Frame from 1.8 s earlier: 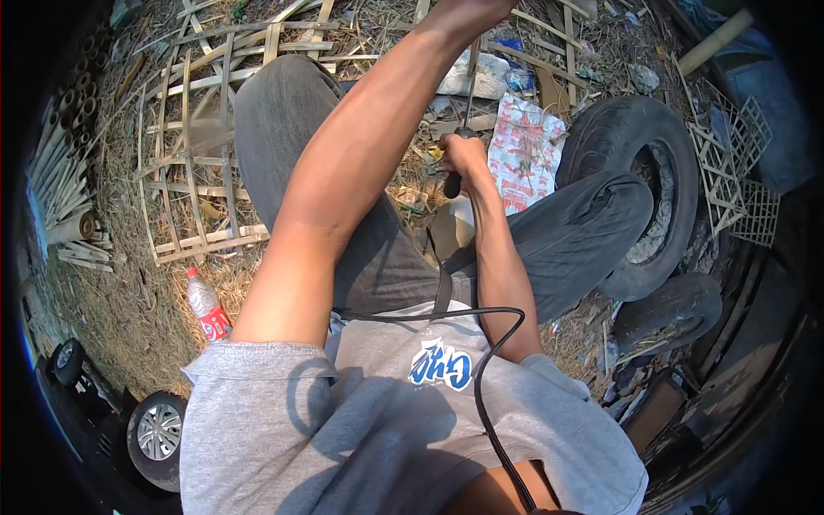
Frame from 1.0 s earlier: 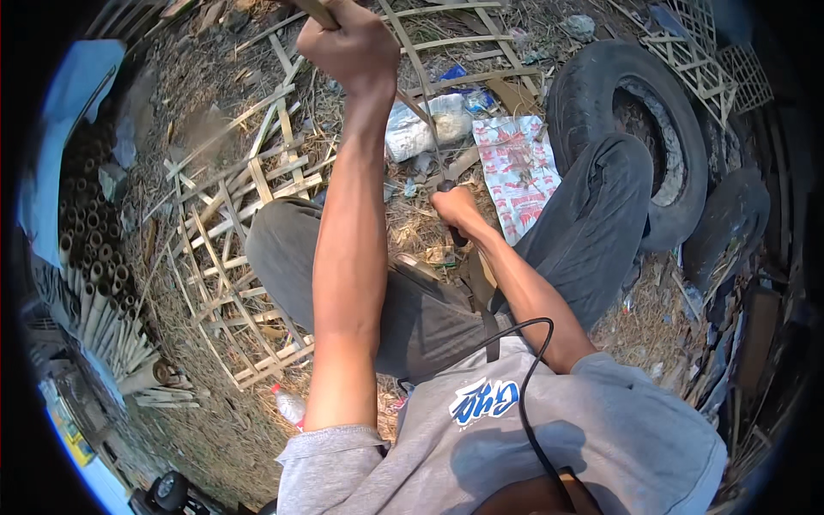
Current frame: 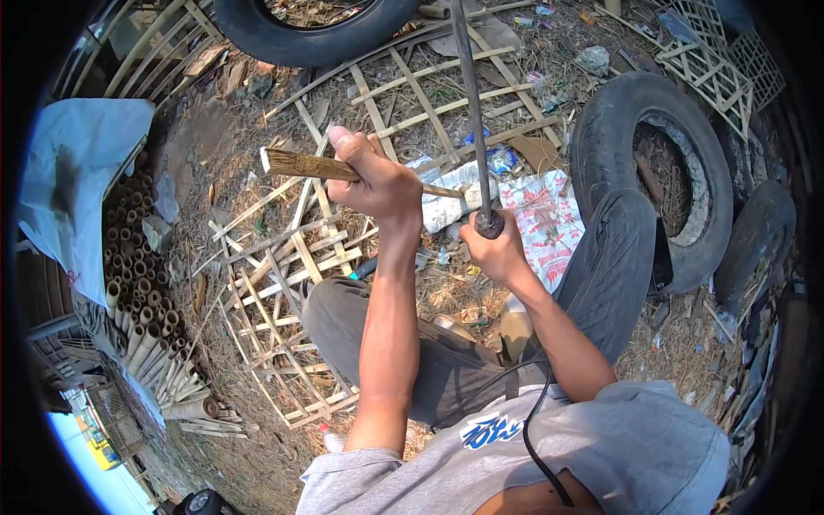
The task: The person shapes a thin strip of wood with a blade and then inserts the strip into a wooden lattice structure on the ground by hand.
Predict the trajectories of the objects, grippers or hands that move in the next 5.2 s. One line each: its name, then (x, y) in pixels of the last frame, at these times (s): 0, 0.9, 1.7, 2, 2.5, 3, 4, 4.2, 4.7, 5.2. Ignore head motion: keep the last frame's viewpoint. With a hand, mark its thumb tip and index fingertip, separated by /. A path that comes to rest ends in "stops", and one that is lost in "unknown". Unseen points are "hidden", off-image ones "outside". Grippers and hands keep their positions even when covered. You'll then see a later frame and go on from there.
thin bamboo strip: (348, 173) (391, 245) (400, 252) (393, 237) (361, 204) (349, 203) (383, 161) (384, 161) (372, 165) (439, 227)
machete with black handle: (480, 148) (471, 161) (473, 221) (474, 199) (471, 210) (477, 206) (478, 188) (479, 218) stops
left hand: (332, 135)/(370, 172) (392, 190)/(409, 228) (399, 198)/(412, 236) (396, 176)/(409, 218) (348, 165)/(378, 201) (341, 161)/(379, 199) (365, 135)/(402, 174) (377, 129)/(417, 172) (355, 127)/(394, 158) (352, 110)/(395, 141)
right hand: (463, 230)/(474, 244) (471, 242)/(483, 254) (469, 267)/(476, 276) (469, 256)/(473, 266) (469, 263)/(474, 273) (475, 252)/(479, 262) (470, 231)/(479, 247) (474, 251)/(479, 260) (471, 262)/(477, 269) (477, 252)/(481, 258)

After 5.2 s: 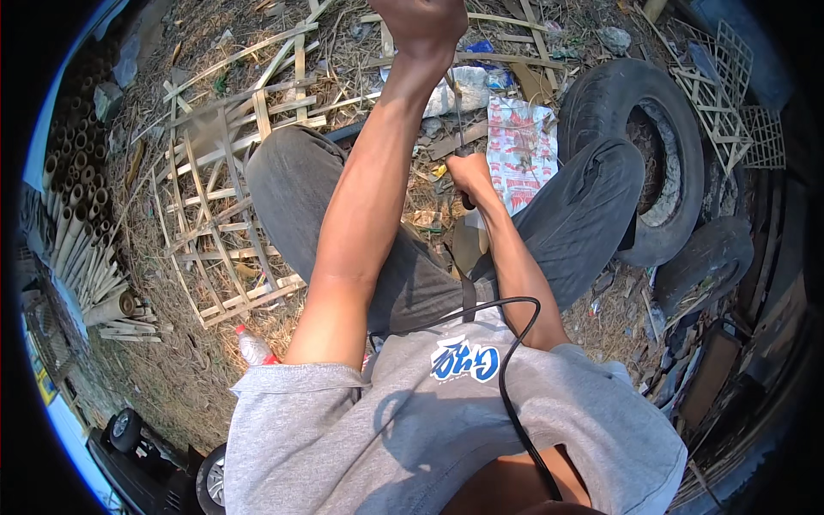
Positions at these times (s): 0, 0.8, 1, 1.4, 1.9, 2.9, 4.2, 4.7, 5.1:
thin bamboo strip: (449, 80) (437, 85) (444, 82) hidden hidden (435, 76) (455, 97) (442, 94) (436, 82)
machete with black handle: (458, 122) (484, 66) (460, 106) (535, 55) (514, 56) (541, 28) (459, 112) (449, 115) (508, 86)
right hand: (449, 150)/(450, 159) (463, 122)/(466, 134) (448, 142)/(454, 148) (473, 105)/(473, 115) (476, 108)/(481, 120) (551, 48)/(511, 87) (461, 118)/(467, 147) (473, 114)/(469, 145) (522, 77)/(484, 121)

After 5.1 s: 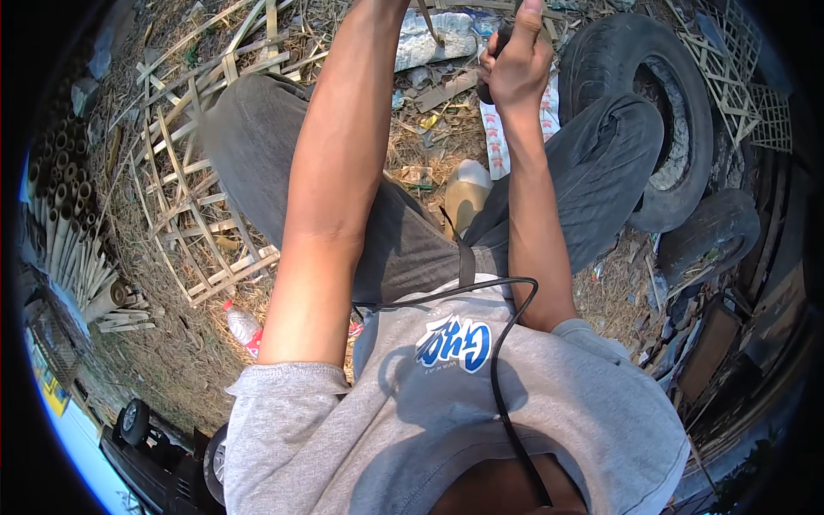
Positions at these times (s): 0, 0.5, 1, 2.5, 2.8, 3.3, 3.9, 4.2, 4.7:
thin bamboo strip: (424, 13) outside (433, 2) outside outside outside outside outside outside
machete with black handle: (510, 23) (454, 47) (439, 51) (442, 33) (431, 37) (426, 48) (444, 58) (448, 62) (465, 59)
right hand: (526, 13)/(482, 62) (458, 71)/(456, 107) (450, 73)/(447, 111) (440, 62)/(425, 102) (432, 66)/(417, 107) (428, 80)/(416, 119) (440, 82)/(425, 119) (454, 82)/(429, 116) (470, 82)/(434, 109)

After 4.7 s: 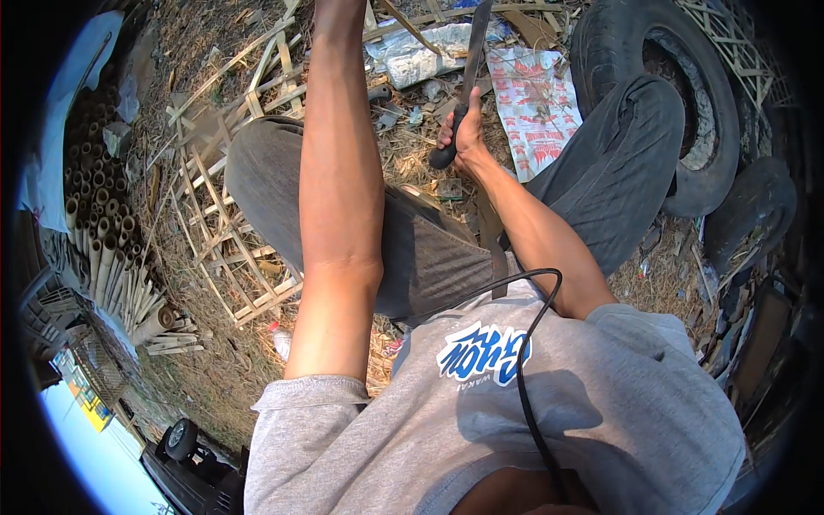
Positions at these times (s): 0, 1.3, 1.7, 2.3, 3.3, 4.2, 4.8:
thin bamboo strip: (393, 12) (379, 9) (387, 0) (388, 14) (373, 5) (374, 9) (377, 3)
machete with black handle: (471, 67) (491, 54) (465, 69) (455, 67) (464, 66) (430, 39) (417, 54)
right hand: (481, 89)/(452, 121) (502, 73)/(469, 101) (483, 79)/(457, 112) (481, 79)/(454, 114) (485, 78)/(456, 111) (436, 67)/(431, 110) (429, 80)/(433, 120)

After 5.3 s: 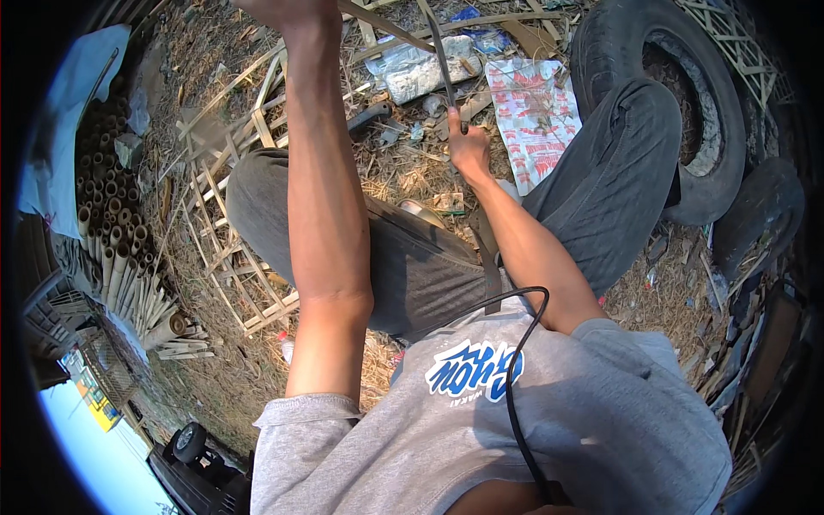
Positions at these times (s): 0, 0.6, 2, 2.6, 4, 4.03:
thin bamboo strip: (358, 12) (379, 24) (355, 10) (351, 20) (336, 35) (333, 36)
left hand: outside outside outside outside/(263, 4) outside/(230, 24) (226, 2)/(228, 25)
right hand: (450, 108)/(455, 143) (445, 98)/(440, 138) (442, 91)/(437, 128) (436, 92)/(420, 135) (430, 96)/(415, 131) (429, 96)/(414, 130)

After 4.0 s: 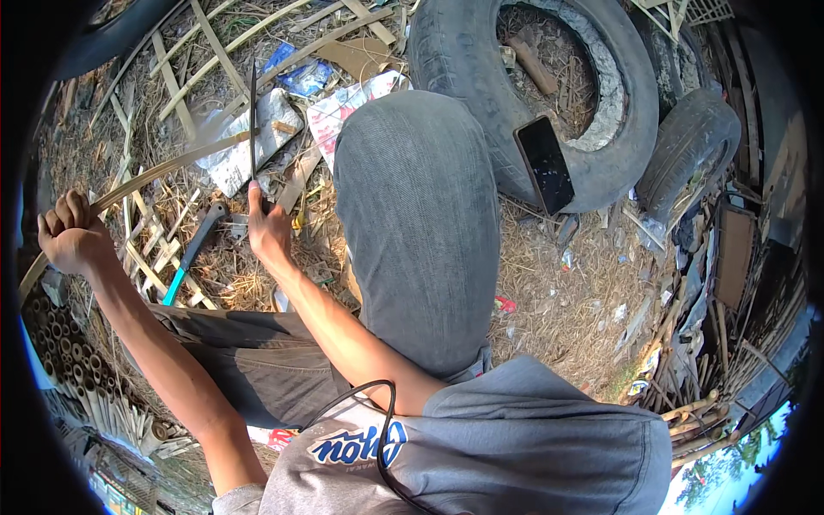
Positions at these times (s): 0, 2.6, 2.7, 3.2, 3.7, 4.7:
thin bamboo strip: (139, 182) (140, 178) (134, 166) (119, 174) (105, 182) (45, 176)
machete with black handle: (252, 144) (235, 150) (248, 134) (207, 140) (193, 146) (195, 92)
right hand: (252, 184)/(256, 219) (212, 188)/(203, 225) (228, 179)/(217, 215) (206, 197)/(201, 233) (191, 202)/(197, 240) (212, 181)/(219, 239)

